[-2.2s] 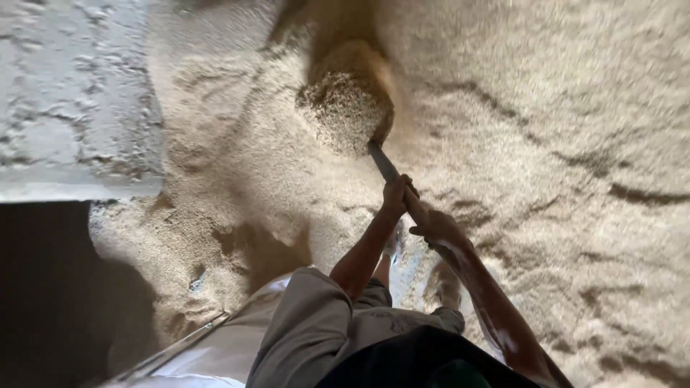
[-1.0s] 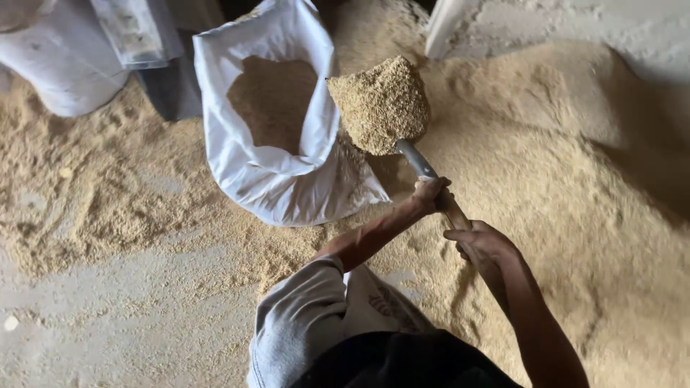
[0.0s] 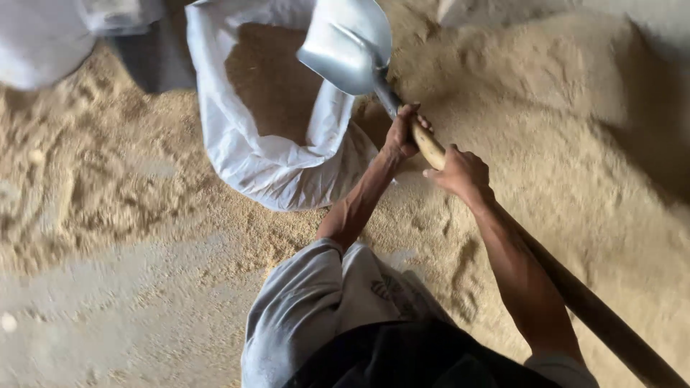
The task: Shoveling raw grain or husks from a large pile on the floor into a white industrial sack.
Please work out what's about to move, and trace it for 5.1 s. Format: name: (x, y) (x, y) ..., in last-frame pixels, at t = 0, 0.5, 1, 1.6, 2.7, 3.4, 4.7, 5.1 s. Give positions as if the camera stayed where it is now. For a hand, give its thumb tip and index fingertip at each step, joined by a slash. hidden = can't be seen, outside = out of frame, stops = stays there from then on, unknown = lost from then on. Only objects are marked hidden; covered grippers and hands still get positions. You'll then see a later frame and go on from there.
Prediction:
metal shovel with wooden handle: (387, 97) (476, 190) (480, 351) (518, 361) (587, 227) (535, 223) (338, 72) (372, 72)
left hand: (415, 103)/(419, 105) (473, 210)/(469, 210) (471, 374)/(464, 375) (506, 383)/(502, 382) (565, 250)/(561, 249) (536, 238)/(525, 233) (374, 72)/(375, 82) (411, 79)/(412, 85)
right hand: (426, 172)/(444, 150) (469, 291)/(475, 294) outside (493, 376)/(486, 386) (597, 297)/(591, 299) (575, 333)/(574, 329) (406, 148)/(415, 125) (443, 167)/(460, 138)

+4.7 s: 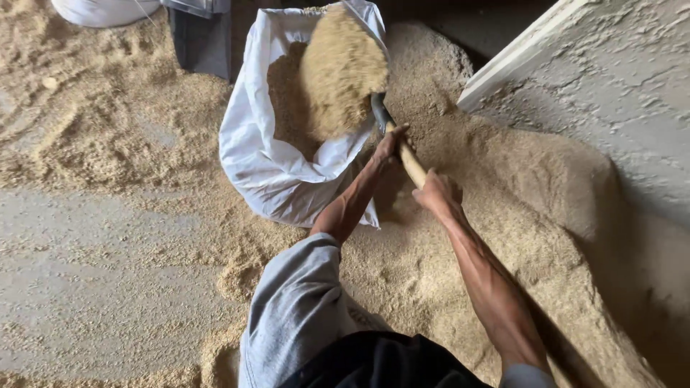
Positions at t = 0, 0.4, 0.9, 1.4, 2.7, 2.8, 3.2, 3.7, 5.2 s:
metal shovel with wooden handle: (382, 113) (412, 122) (472, 267) outside outside outside outside outside (390, 149)
left hand: (409, 124)/(408, 133) (440, 140)/(439, 144) (461, 282)/(461, 288) outside outside outside outside outside (405, 172)/(406, 175)
right hand: (418, 194)/(431, 177) (446, 218)/(467, 199) (448, 349)/(450, 351) outside outside outside outside outside (395, 242)/(407, 232)

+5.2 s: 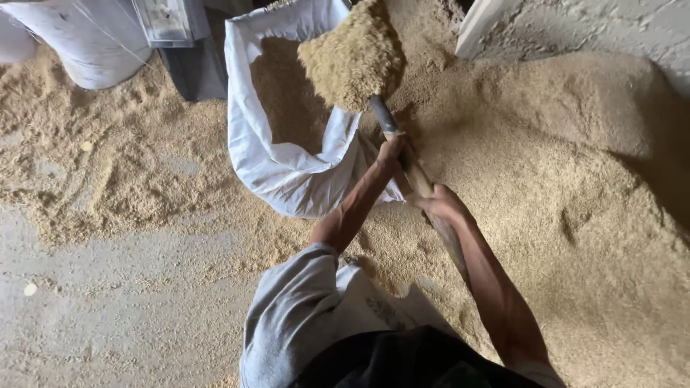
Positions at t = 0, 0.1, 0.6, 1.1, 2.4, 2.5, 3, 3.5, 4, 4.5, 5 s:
metal shovel with wooden handle: (384, 116) (375, 105) (378, 89) (479, 178) outside outside (566, 322) (596, 275) (581, 253) (476, 185) (361, 86)
left hand: (406, 135)/(408, 139) (399, 118)/(403, 121) (402, 100)/(404, 105) (482, 199)/(477, 200) outside outside (544, 340)/(539, 342) (572, 295)/(568, 294) (577, 276)/(571, 274) (505, 205)/(502, 208) (388, 93)/(397, 95)
right hand: (409, 202)/(420, 191) (406, 186)/(420, 170) (422, 170)/(436, 147) (464, 256)/(482, 256) outside outside (554, 378)/(549, 385) (593, 347)/(587, 352) (608, 354)/(605, 353) (524, 278)/(527, 277) (412, 161)/(427, 150)

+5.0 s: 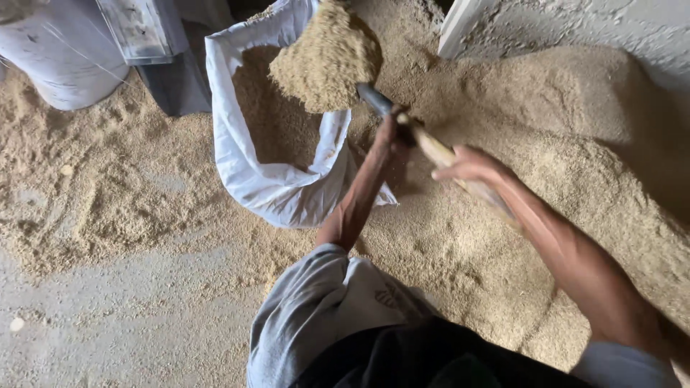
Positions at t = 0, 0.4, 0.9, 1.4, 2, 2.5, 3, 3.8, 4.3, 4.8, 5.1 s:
metal shovel with wooden handle: (376, 100) (355, 80) (421, 116) (471, 269) (456, 379) (500, 353) (528, 245) (547, 199) (511, 215) (427, 135) (375, 86)
left hand: (404, 105)/(412, 106) (387, 78)/(391, 87) (438, 137)/(444, 142) (466, 294)/(462, 296) outside (490, 372)/(486, 370) (515, 262)/(510, 265) (539, 229)/(535, 229) (534, 243)/(525, 246) (470, 161)/(463, 165) (415, 104)/(419, 108)
right hand: (436, 178)/(449, 164) (438, 135)/(438, 105) (443, 205)/(459, 203) (447, 329)/(451, 333) outside (459, 366)/(458, 383) (509, 283)/(509, 289) (551, 270)/(551, 273) (544, 316)/(544, 314) (471, 241)/(484, 234) (419, 179)/(433, 166)

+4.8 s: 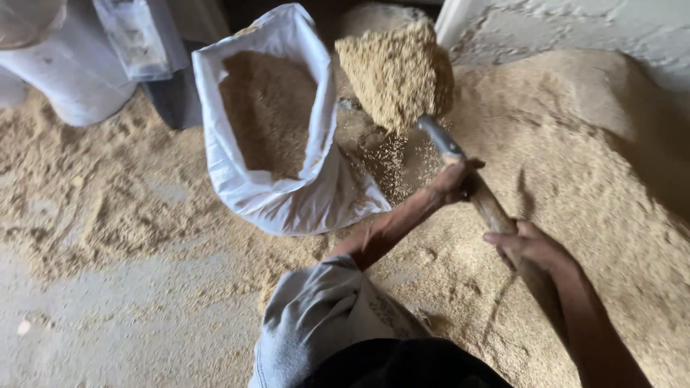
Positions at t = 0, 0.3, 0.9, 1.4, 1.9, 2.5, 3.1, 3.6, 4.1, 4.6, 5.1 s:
metal shovel with wooden handle: (440, 137) (388, 92) (370, 75) (469, 167) (463, 335) (476, 315) (518, 171) (523, 164) (507, 188) (435, 180) (354, 84)
left hand: (484, 161)/(477, 166) (427, 108)/(432, 112) (405, 81)/(408, 82) (482, 196)/(481, 199) (465, 370)/(457, 369) (470, 342)/(467, 344) (509, 197)/(507, 199) (513, 198)/(512, 197) (515, 232)/(511, 232) (473, 213)/(469, 215) (397, 107)/(399, 109)
right hand: (487, 238)/(500, 233) (433, 179)/(447, 167) (431, 141)/(446, 118) (472, 239)/(484, 245) (432, 381)/outside (444, 339)/(443, 354) (498, 202)/(501, 215) (507, 211)/(512, 224) (513, 260)/(520, 269) (473, 266)/(481, 270) (402, 164)/(418, 159)

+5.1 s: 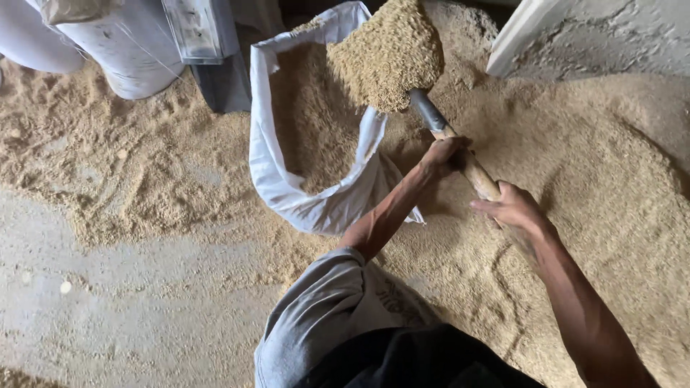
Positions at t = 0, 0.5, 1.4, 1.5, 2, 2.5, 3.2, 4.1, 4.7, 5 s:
metal shovel with wooden handle: (428, 111) (397, 106) (423, 191) (411, 202) (396, 246) (392, 262) (379, 247) (470, 285) (476, 304) (478, 312)
white woven sack: (321, 129) (321, 129) (321, 129) (321, 129) (319, 154) (317, 151) (309, 125) (328, 98) (345, 110) (345, 110)
left hand: (469, 139)/(471, 140) (435, 121)/(439, 122) (412, 207)/(420, 211) (405, 212)/(410, 213) (321, 184)/(304, 192) (291, 178)/(290, 190) (241, 185)/(248, 185) (359, 144)/(363, 141) (505, 260)/(501, 258) (466, 291)/(464, 289)
right hand: (471, 203)/(485, 197) (450, 184)/(468, 160) (420, 259)/(424, 266) (409, 271)/(412, 281) (402, 300)/(408, 308) (411, 296)/(415, 304) (403, 274)/(402, 274) (476, 328)/(486, 329) unknown

